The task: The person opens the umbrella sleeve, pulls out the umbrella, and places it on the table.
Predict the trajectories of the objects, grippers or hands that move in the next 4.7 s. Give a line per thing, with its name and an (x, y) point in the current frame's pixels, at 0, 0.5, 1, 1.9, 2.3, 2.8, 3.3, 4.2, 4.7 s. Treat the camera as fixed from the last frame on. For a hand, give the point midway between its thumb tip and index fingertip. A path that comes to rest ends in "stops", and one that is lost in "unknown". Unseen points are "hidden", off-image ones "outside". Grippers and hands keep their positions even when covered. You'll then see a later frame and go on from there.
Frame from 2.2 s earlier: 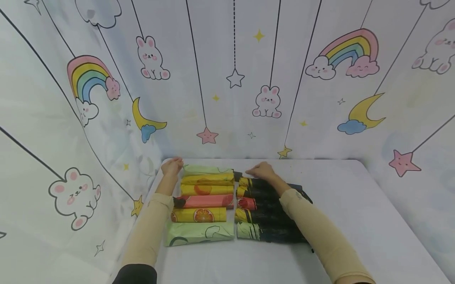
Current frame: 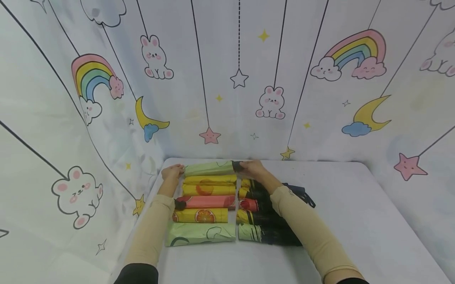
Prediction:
black and green folded umbrella: (237, 166) (239, 165) (239, 164) (240, 163) (241, 163) (242, 163) (243, 163) (246, 164) (248, 165)
right hand: (243, 164) (245, 162) (248, 161) (251, 159) (254, 159) (257, 159) (262, 159) (269, 160) (273, 161)

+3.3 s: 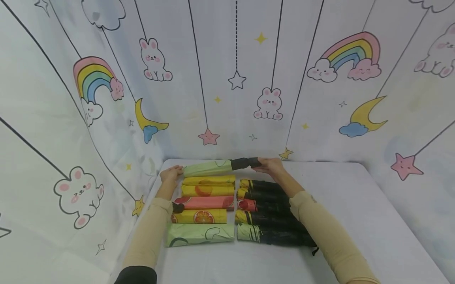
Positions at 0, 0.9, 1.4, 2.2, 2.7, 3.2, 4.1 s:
black and green folded umbrella: (242, 163) (245, 165) (246, 165) (251, 167) (257, 169) (263, 172) (268, 175)
right hand: (260, 159) (268, 160) (271, 161) (281, 163) (288, 166) (293, 170) (301, 174)

